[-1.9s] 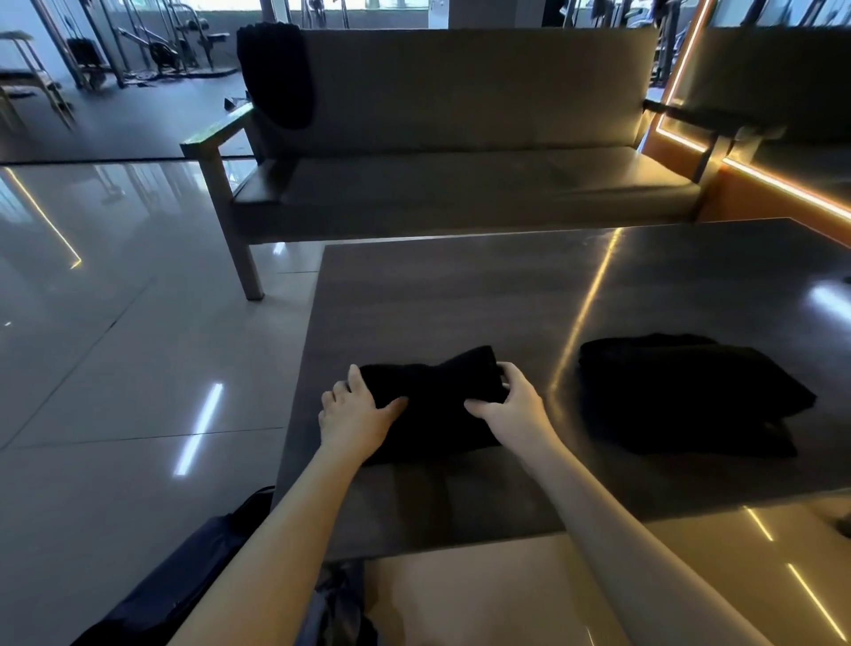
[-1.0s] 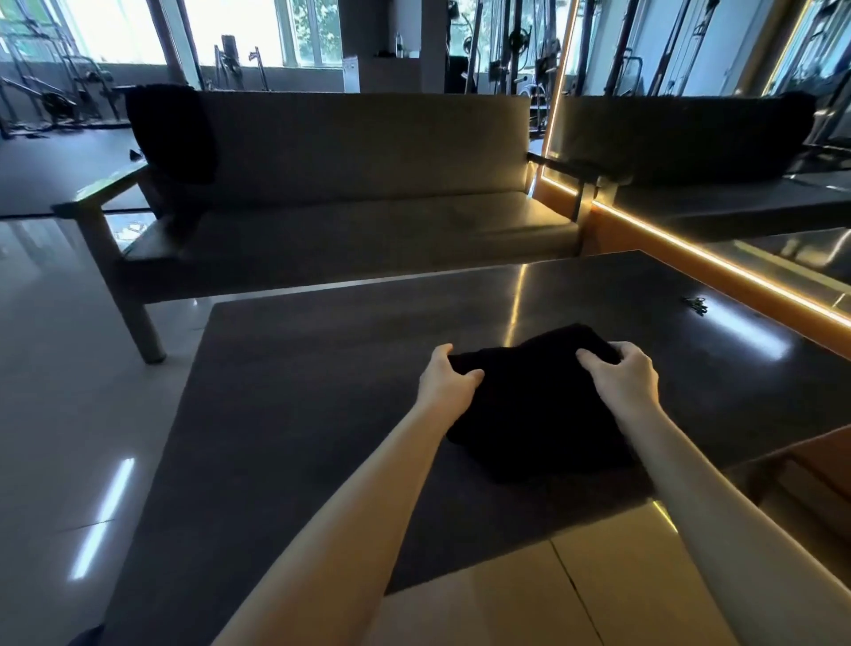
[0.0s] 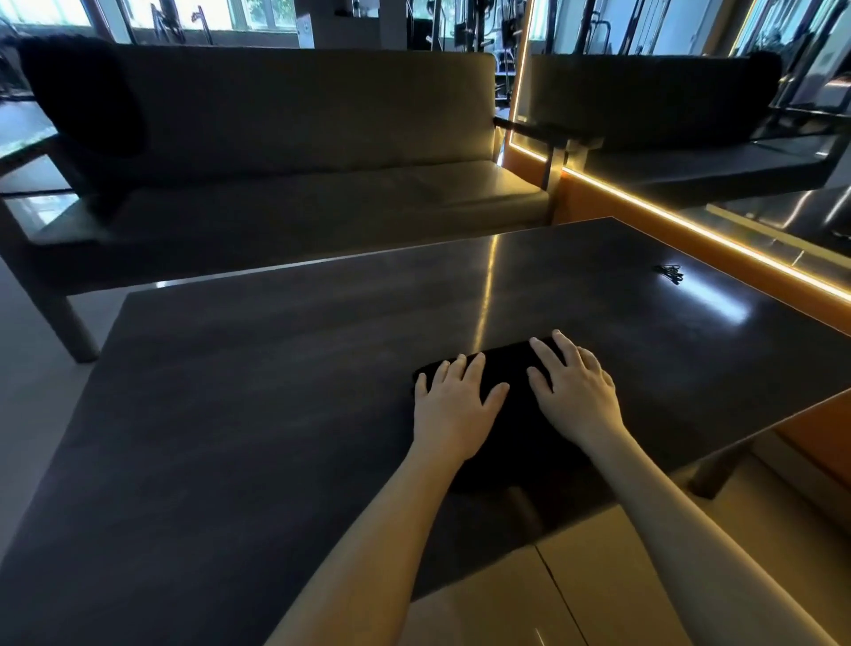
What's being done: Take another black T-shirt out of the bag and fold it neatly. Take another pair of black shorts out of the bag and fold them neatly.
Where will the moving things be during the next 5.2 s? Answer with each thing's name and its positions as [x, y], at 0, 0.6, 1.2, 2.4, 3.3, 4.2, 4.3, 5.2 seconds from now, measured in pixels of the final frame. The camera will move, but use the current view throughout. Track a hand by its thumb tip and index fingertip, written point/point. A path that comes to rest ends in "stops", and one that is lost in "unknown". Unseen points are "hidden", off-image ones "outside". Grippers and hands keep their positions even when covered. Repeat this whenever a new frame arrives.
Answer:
folded black T-shirt: [513, 404] [485, 394] stops
left hand: [501, 381]/[480, 349] [450, 384]/[433, 350] [234, 515]/[222, 462] outside outside outside outside unknown
right hand: [530, 366]/[536, 334] [528, 357]/[531, 321] [341, 476]/[345, 438] outside outside outside outside outside

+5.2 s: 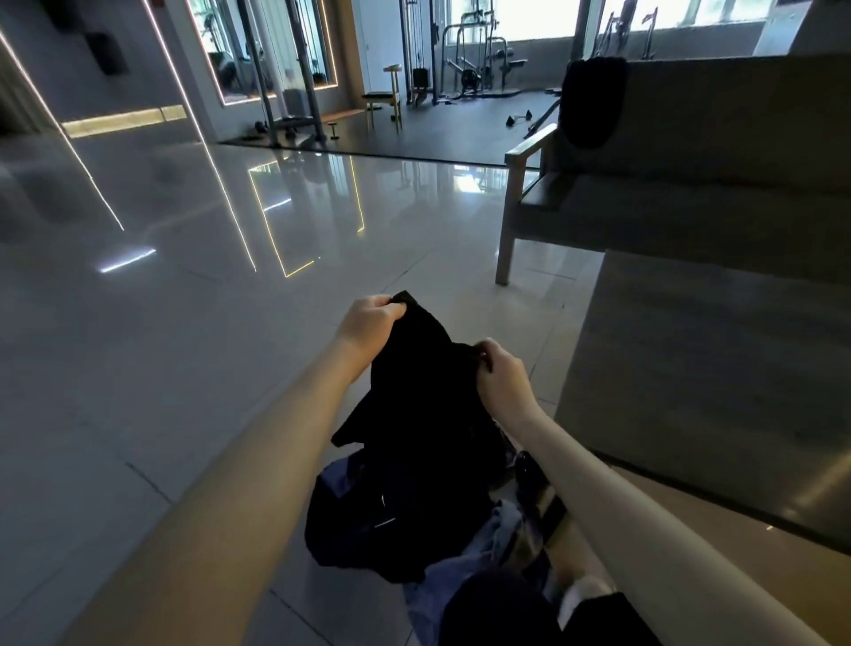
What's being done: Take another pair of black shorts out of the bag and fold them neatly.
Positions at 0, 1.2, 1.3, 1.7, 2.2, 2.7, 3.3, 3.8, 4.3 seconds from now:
black shorts with white stripes: [425, 420] [536, 446] [556, 439] [664, 427] [764, 444] [800, 417] [727, 423] [733, 421] [783, 406]
left hand: [401, 308]/[411, 318] [508, 196]/[481, 205] [495, 203]/[469, 204] [527, 271]/[523, 255] [632, 235]/[620, 233] [681, 287]/[675, 276] [676, 294]/[649, 291] [664, 303]/[638, 302] [684, 264]/[660, 250]
right hand: [483, 363]/[470, 357] [599, 402]/[603, 405] [646, 365]/[645, 366] [811, 305]/[790, 286] outside outside outside/[844, 366] outside outside

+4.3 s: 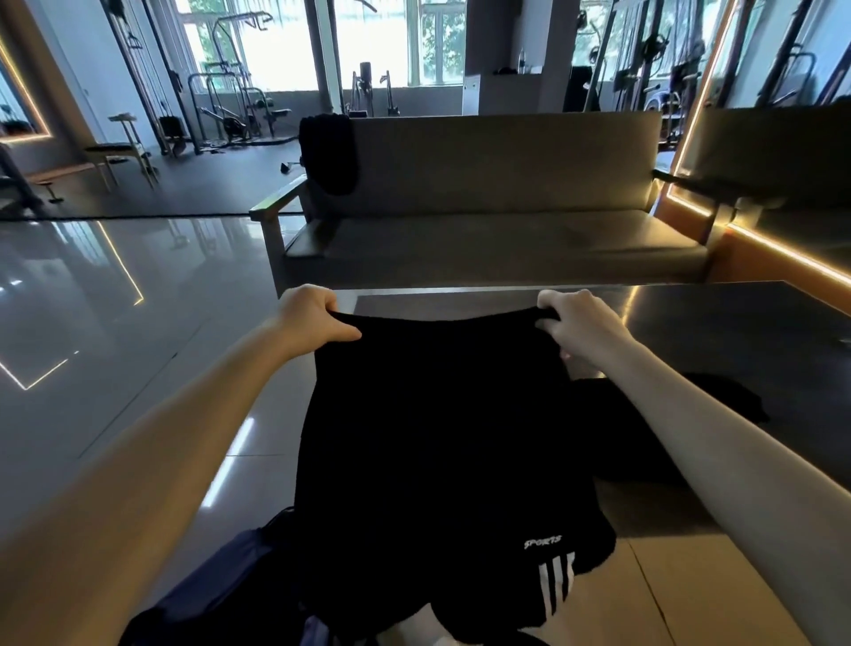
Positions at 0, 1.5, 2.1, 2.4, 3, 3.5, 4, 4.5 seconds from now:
black shorts with white stripes: [445, 459] [473, 492] [456, 488] [462, 486] [463, 460] [465, 450] [465, 471] [485, 474]
left hand: [358, 331]/[326, 326] [378, 317]/[388, 281] [357, 344]/[363, 312] [352, 322]/[321, 334] [332, 320]/[327, 301] [392, 285]/[374, 298] [452, 311]/[461, 315] [436, 343]/[456, 322]
right hand: [539, 319]/[540, 317] [621, 287]/[661, 283] [603, 297]/[632, 299] [608, 290]/[636, 284] [602, 265]/[609, 280] [540, 270]/[545, 287] [467, 289]/[468, 297] [478, 297]/[471, 291]

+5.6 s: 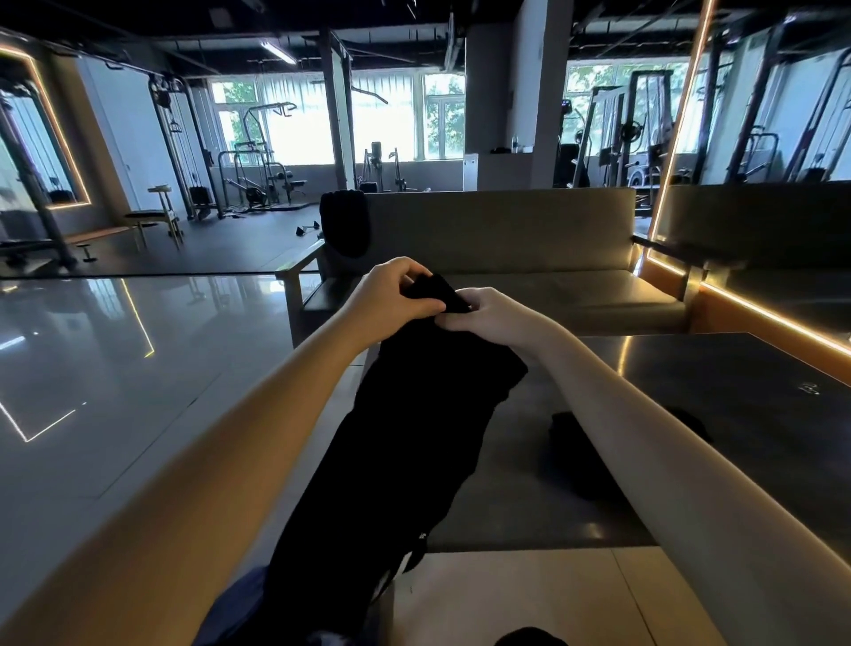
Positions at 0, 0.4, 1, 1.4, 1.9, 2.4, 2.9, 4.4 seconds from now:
black shorts with white stripes: [392, 459] [446, 463] [436, 462] [453, 465] [426, 456] [417, 440] [462, 438] [489, 455]
left hand: [443, 300]/[433, 275] [416, 428]/[415, 427] [395, 394]/[410, 434] [418, 473]/[435, 450] [377, 397]/[374, 417] [360, 401]/[362, 409] [421, 405]/[414, 407] [394, 482]/[369, 480]
right hand: [436, 320]/[432, 318] [445, 318]/[438, 311] [443, 327]/[441, 323] [446, 326]/[443, 323] [480, 318]/[480, 314] [516, 331]/[519, 331] [567, 370]/[570, 369] [606, 425]/[635, 419]

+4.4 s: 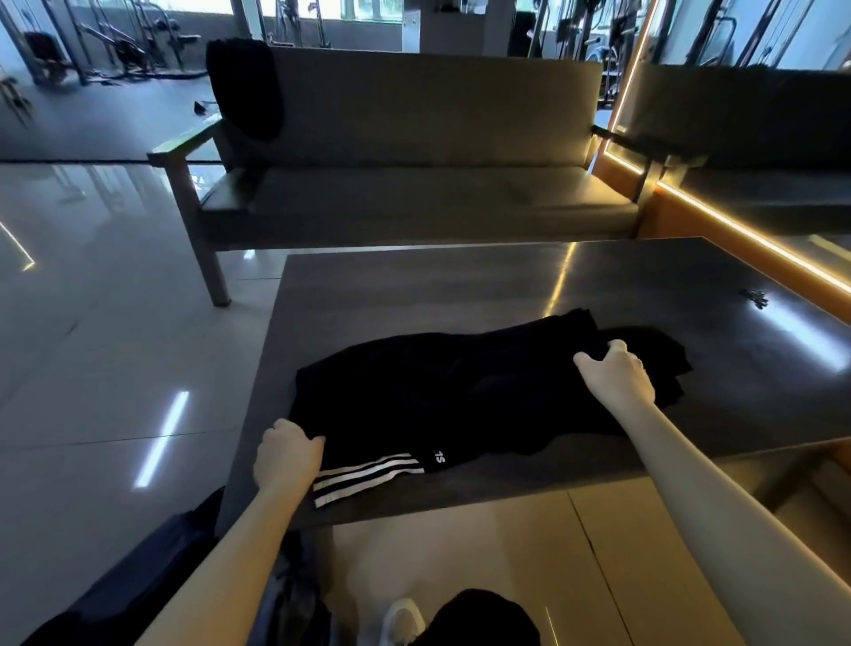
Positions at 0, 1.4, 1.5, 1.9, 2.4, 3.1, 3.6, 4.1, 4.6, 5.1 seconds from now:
black shorts with white stripes: [439, 397] [432, 404] [432, 404] [432, 401] [423, 409] [430, 409] [423, 410] stops
left hand: [320, 436]/[287, 435] [296, 471]/[289, 482] [301, 477]/[293, 486] [276, 463]/[266, 473] [274, 427]/[260, 442] [313, 349]/[310, 338] [297, 375]/[284, 381] [294, 381]/[286, 364] [298, 357]/[293, 349] [282, 356]/[284, 348]
right hand: [579, 356]/[611, 346] [585, 371]/[608, 357] [582, 374]/[611, 358] [600, 371]/[605, 366] [420, 463]/[424, 440] [389, 478]/[391, 453] [401, 448]/[396, 445] [379, 496]/[378, 457] [332, 483]/[333, 490] [320, 499]/[324, 498]

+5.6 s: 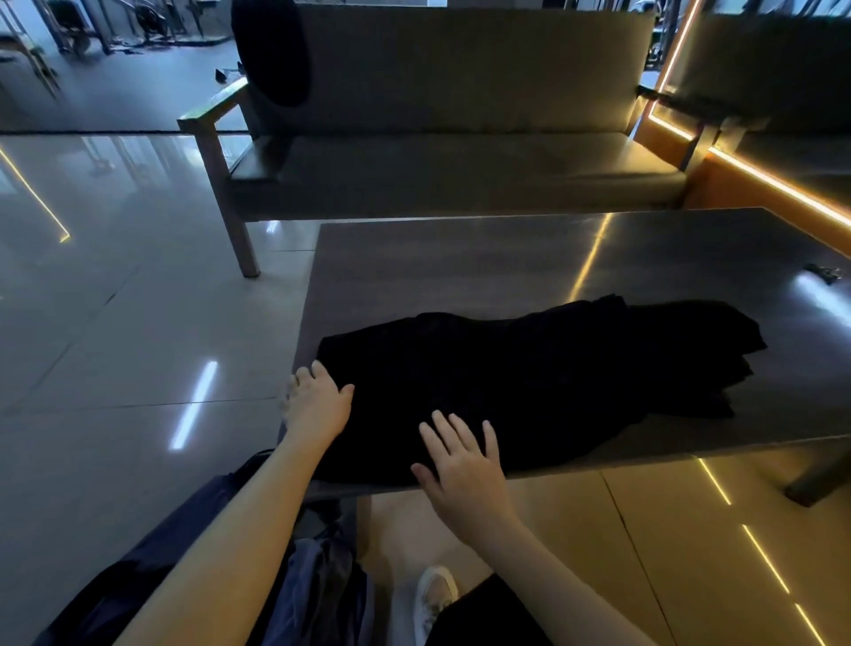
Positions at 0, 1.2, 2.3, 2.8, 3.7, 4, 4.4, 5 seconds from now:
black shorts with white stripes: [468, 386] [437, 401] [428, 389] [425, 390] [427, 393] [432, 392] [431, 392] [404, 392]
left hand: [348, 379]/[313, 359] [349, 512]/[346, 439] [306, 379]/[290, 378] [417, 423]/[405, 390] [368, 431]/[354, 393] [436, 436]/[432, 402] [428, 438]/[427, 407] [424, 437]/[424, 407]
right hand: [415, 454]/[424, 444] [485, 475]/[477, 436] [497, 414]/[519, 389] [477, 425]/[468, 406] [472, 428]/[476, 391] [556, 408]/[571, 397] [567, 396]/[591, 391] [497, 357]/[500, 346]

